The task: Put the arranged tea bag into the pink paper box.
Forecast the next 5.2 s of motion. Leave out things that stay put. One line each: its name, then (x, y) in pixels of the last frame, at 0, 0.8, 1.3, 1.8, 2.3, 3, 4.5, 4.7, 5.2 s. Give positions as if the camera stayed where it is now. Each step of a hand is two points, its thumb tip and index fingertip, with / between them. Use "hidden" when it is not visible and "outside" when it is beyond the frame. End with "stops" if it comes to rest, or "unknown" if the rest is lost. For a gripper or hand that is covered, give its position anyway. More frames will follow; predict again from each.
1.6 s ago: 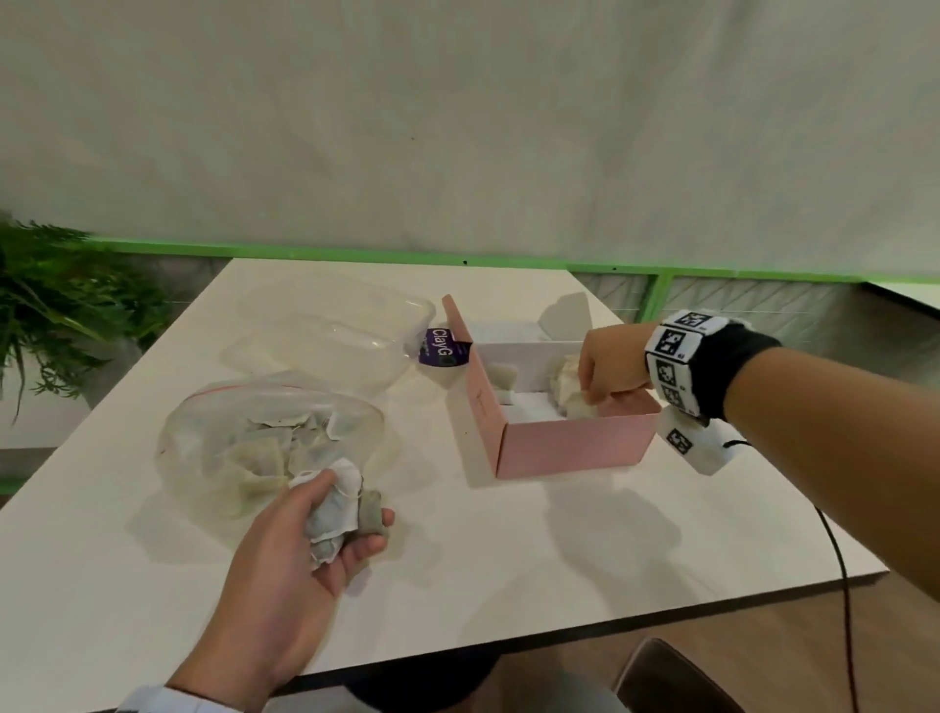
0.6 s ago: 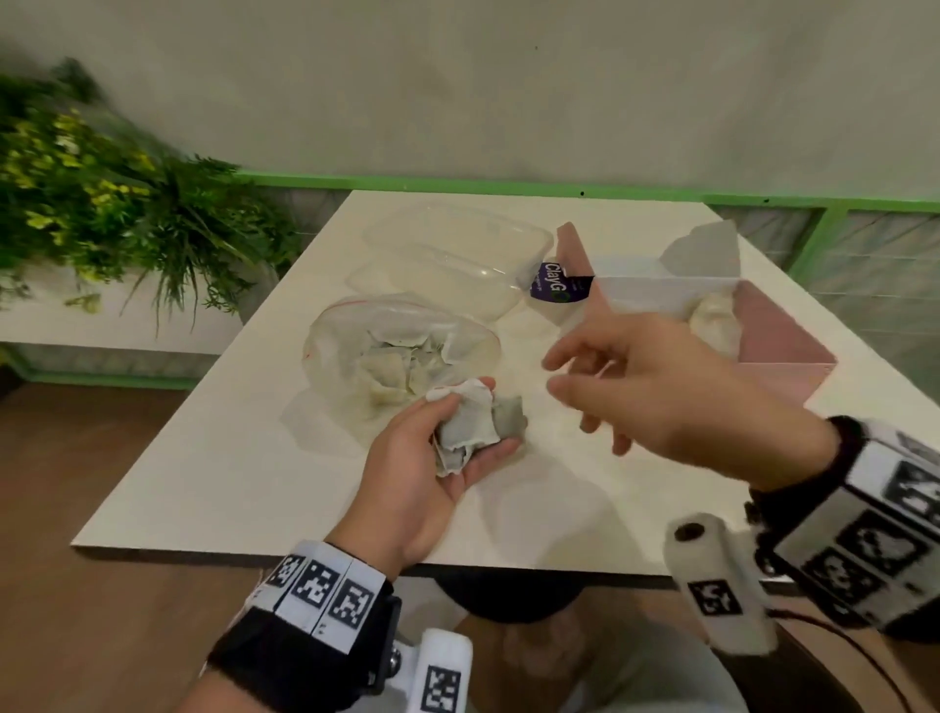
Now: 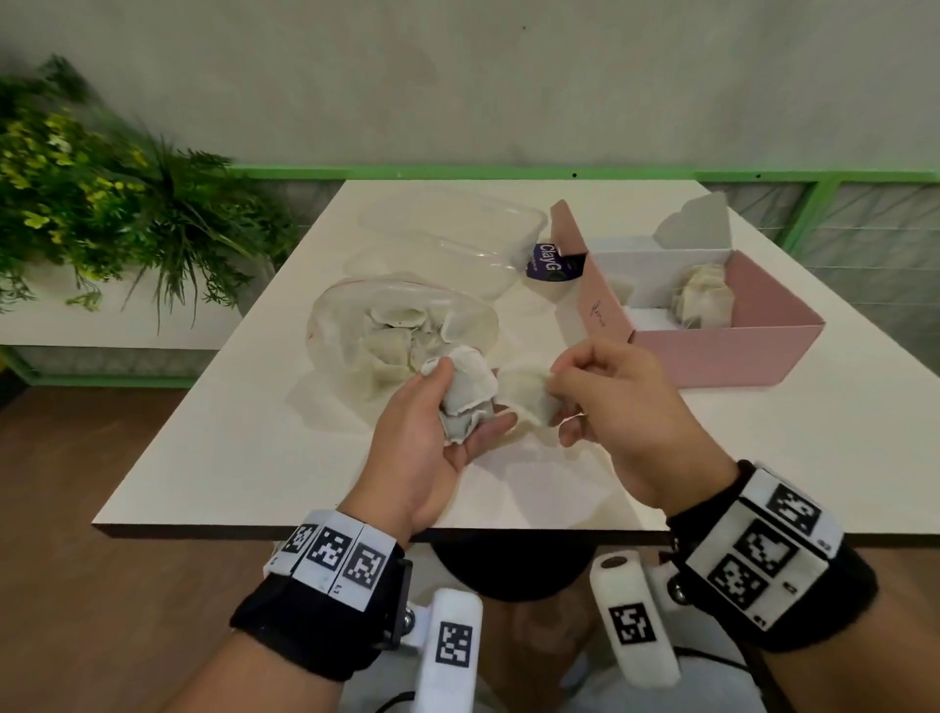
small bunch of tea bags: (470, 393) (498, 412) (497, 401) (492, 406) (503, 394) (578, 403) (504, 395) (512, 396) (649, 219)
left hand: (449, 358)/(482, 357) (482, 385)/(486, 373) (496, 386)/(490, 372) (465, 376)/(468, 367) (497, 387)/(488, 374) (465, 438)/(479, 362) (505, 410)/(487, 354) (510, 416)/(487, 353) (510, 413)/(508, 379)
right hand: (557, 389)/(556, 385) (514, 412)/(533, 416) (526, 391)/(531, 392) (523, 409)/(529, 403) (512, 398)/(517, 393) (593, 395)/(589, 387) (522, 384)/(529, 384) (523, 389)/(521, 387) (657, 209)/(659, 204)

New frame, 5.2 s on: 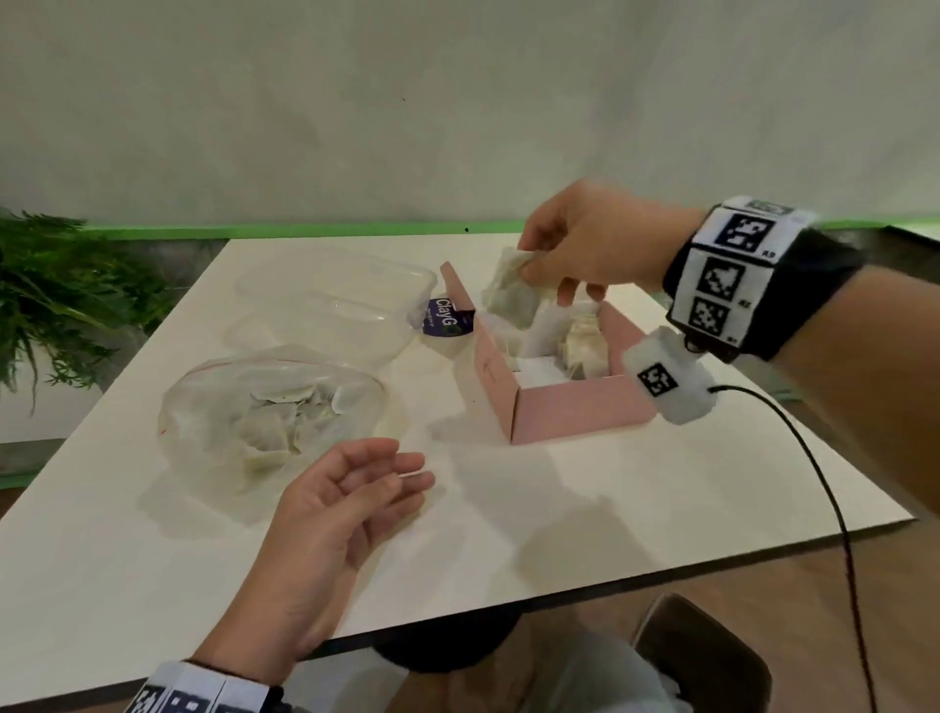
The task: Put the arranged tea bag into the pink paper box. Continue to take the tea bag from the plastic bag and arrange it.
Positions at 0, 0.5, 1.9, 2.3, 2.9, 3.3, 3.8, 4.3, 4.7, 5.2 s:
small bunch of tea bags: (513, 290) hidden hidden hidden (505, 341) stops
large bunch of tea bags: (285, 423) (285, 423) (285, 423) (285, 423) (265, 430) (251, 434) (256, 456) (269, 408) (287, 378) (339, 273)
clear plastic zip bag: (269, 429) (269, 429) (269, 429) (269, 429) (227, 422) (241, 442) (244, 441) (262, 444) (259, 441) (271, 426)
left hand: (396, 496)/(398, 452) (404, 480)/(403, 465) (384, 469)/(393, 452) (380, 469)/(383, 452) (229, 467)/(190, 466) (212, 484)/(222, 466) (222, 488)/(228, 445) (247, 479)/(221, 432) (268, 474)/(219, 429) (267, 478)/(209, 437)
right hand: (523, 277)/(524, 272) (517, 357)/(518, 354) (520, 362)/(499, 369) (326, 397)/(314, 404) (267, 471)/(276, 447) (277, 438)/(263, 437) (264, 456)/(286, 453) (283, 367)/(251, 373) (302, 354)/(276, 344) (361, 284)/(335, 258)

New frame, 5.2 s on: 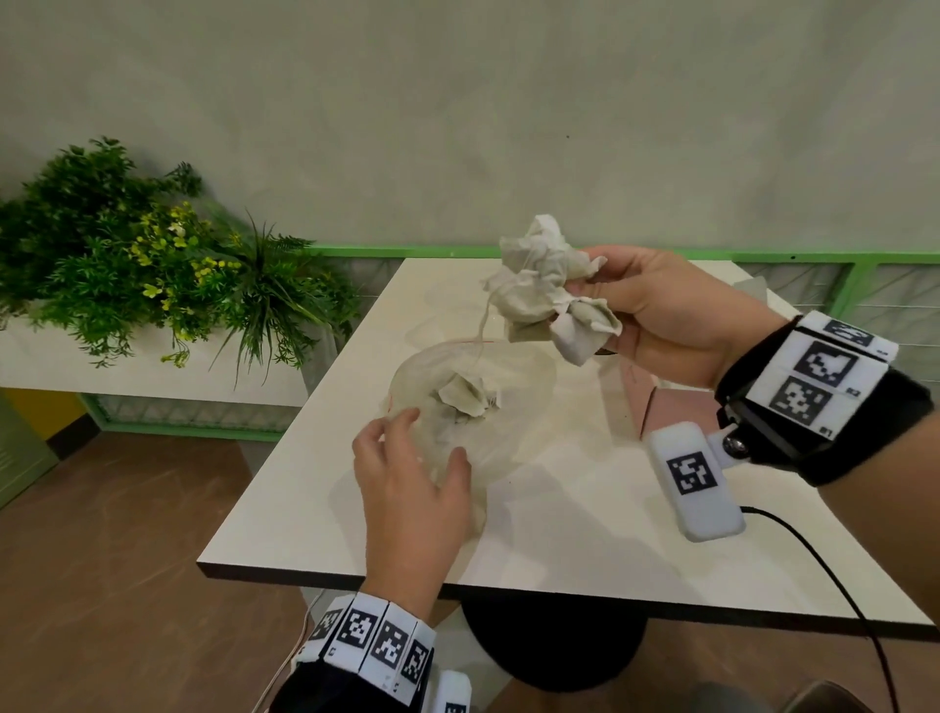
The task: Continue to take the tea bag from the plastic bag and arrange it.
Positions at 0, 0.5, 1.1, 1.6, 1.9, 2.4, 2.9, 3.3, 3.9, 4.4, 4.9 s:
large bunch of tea bags: (549, 288) (572, 450) (567, 465) (545, 449) (552, 450) (538, 446) (539, 448) (527, 440) (531, 443) stops
white tea bag: hidden hidden hidden hidden hidden hidden hidden (591, 488) (588, 485) (588, 483) (570, 484)
left hand: (459, 449)/(421, 410) (523, 414)/(573, 429) (573, 449)/(565, 422) (550, 441)/(539, 414) (580, 464)/(551, 425) (552, 456)/(527, 419) (542, 464)/(530, 421) (542, 463)/(524, 416) (524, 432)/(523, 416) (525, 419)/(528, 420) (520, 414)/(529, 416)
right hand: (573, 297)/(553, 276) (586, 457)/(576, 437) (575, 450)/(576, 436) (576, 484)/(575, 443) (584, 482)/(578, 446) (591, 464)/(594, 434) (591, 471)/(583, 469) (565, 472)/(570, 458) (597, 455)/(592, 448) (613, 449)/(619, 419) (588, 475)/(575, 479)

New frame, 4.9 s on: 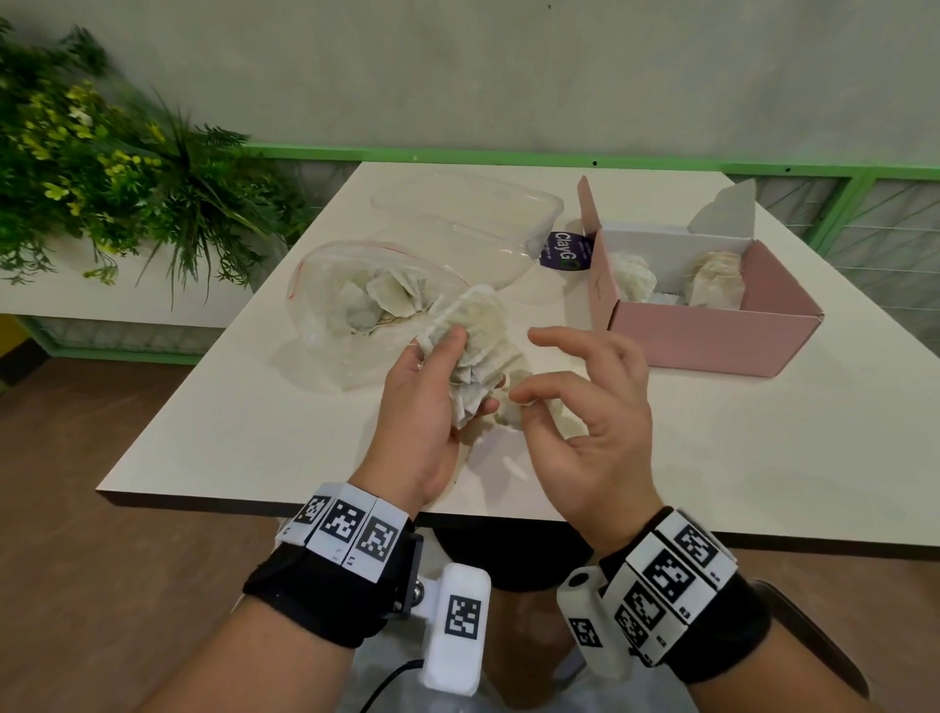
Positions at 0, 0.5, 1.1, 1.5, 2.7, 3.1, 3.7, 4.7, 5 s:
large bunch of tea bags: (477, 353) (480, 363) (470, 360) (462, 372) (468, 376) (461, 375) (486, 374) (473, 360) (492, 360)
white tea bag: (513, 404) (538, 395) (534, 380) (577, 357) (539, 354) (551, 402) (546, 375) (534, 398) (554, 369)
left hand: (461, 327)/(476, 332) (481, 341)/(478, 337) (499, 355)/(481, 333) (452, 333)/(473, 333) (495, 357)/(489, 343) (449, 363)/(476, 332) (519, 378)/(473, 310) (478, 360)/(453, 314) (500, 362)/(463, 317)
right hand: (534, 394)/(517, 399) (565, 373)/(571, 338) (539, 369)/(541, 363) (573, 334)/(574, 330) (544, 333)/(542, 332) (544, 388)/(540, 385) (541, 354)/(534, 349) (532, 383)/(533, 388) (561, 358)/(558, 359)

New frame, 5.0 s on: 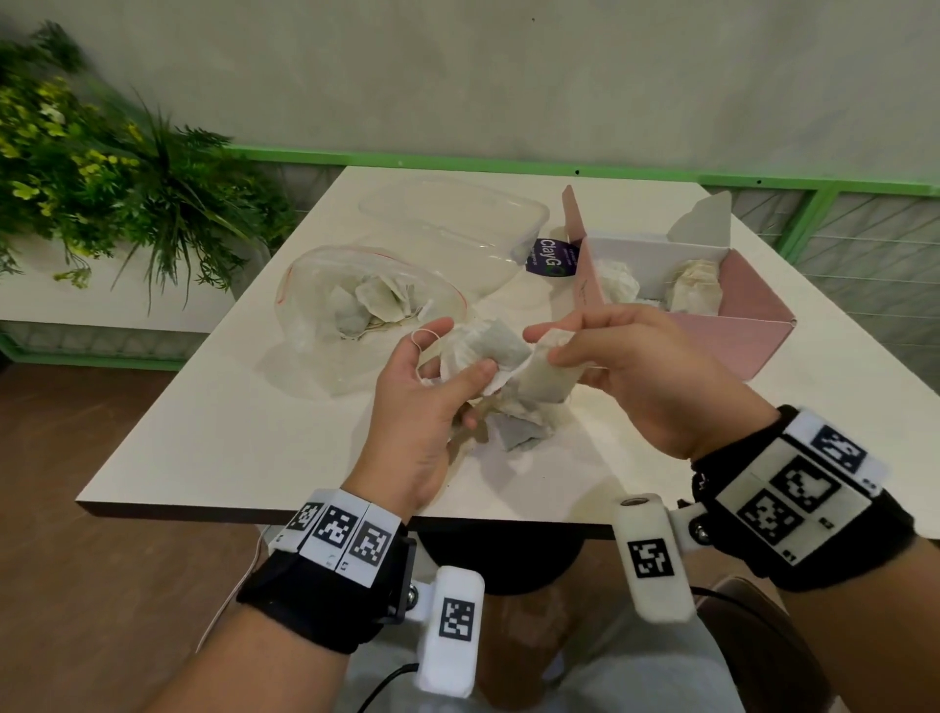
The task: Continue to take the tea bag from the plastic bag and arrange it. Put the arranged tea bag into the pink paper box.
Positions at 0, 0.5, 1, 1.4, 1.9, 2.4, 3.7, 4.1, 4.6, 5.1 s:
large bunch of tea bags: (483, 365) (479, 374) (481, 376) (479, 387) (479, 394) (527, 402) stops
white tea bag: (545, 373) (555, 381) (539, 392) (531, 385) (550, 405) (626, 359) (730, 306) (716, 298) hidden hidden
left hand: (491, 366)/(454, 322) (471, 364)/(462, 333) (492, 364)/(458, 329) (446, 335)/(464, 334) (419, 334)/(471, 345) (466, 413)/(486, 362) (539, 408)/(507, 388) (540, 410)/(511, 385) (534, 409)/(518, 359) (517, 415)/(518, 352)
right hand: (551, 363)/(548, 363) (552, 362)/(550, 360) (528, 376)/(533, 379) (524, 360)/(520, 363) (544, 386)/(542, 396) (617, 341)/(616, 334) (736, 301)/(720, 301) (729, 264)/(718, 272) (668, 323)/(693, 337) (678, 332)/(676, 330)

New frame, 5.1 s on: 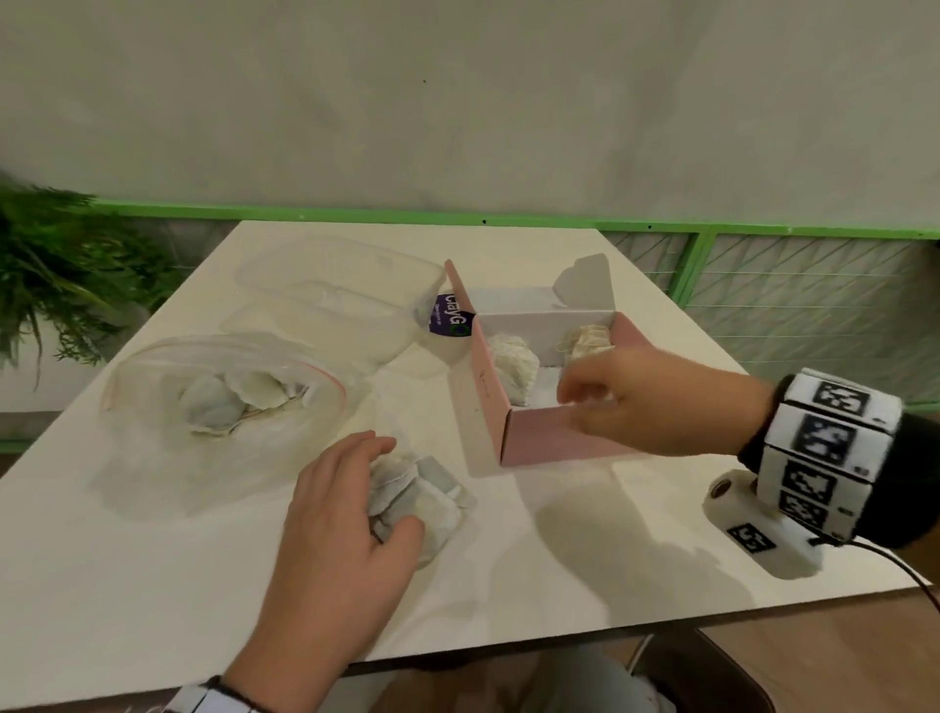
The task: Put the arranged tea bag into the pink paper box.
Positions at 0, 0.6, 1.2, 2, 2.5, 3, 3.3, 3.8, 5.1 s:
large bunch of tea bags: (417, 503) (400, 509) (362, 514) (355, 546) (349, 578) stops
white tea bag: hidden hidden (449, 497) (418, 529) (438, 506) (461, 497) (422, 528) (425, 513) (480, 466)
left hand: (401, 523)/(403, 444) (396, 511)/(405, 474) (336, 456)/(349, 443) (398, 509)/(371, 445) (364, 489)/(365, 469) (367, 487)/(373, 459) (426, 524)/(431, 477) (403, 497)/(418, 507) (331, 510)/(325, 461)
right hand: (566, 410)/(567, 404) (432, 520)/(436, 521) (470, 493)/(481, 491) (427, 512)/(427, 457) (455, 492)/(450, 481) (469, 475)/(461, 463) (435, 499)/(431, 488) (440, 487)/(441, 482) (474, 471)/(459, 450)

